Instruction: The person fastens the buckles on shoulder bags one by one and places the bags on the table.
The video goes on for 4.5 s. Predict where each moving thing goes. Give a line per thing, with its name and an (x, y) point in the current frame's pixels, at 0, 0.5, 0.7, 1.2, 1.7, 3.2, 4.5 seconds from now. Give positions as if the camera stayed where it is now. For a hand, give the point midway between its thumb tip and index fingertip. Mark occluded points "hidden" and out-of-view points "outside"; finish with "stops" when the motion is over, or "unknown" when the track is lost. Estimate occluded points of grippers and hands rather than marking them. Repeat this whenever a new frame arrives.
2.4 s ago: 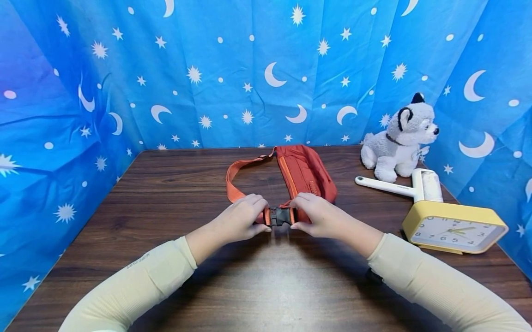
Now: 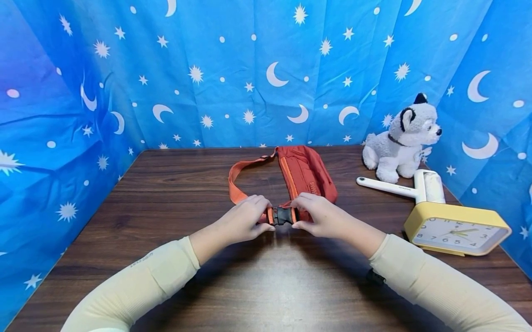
left hand: (276, 219) (277, 219) (277, 219) (278, 219) (278, 218) (278, 222) (277, 231)
right hand: (295, 218) (295, 218) (295, 218) (295, 218) (294, 217) (293, 222) (292, 232)

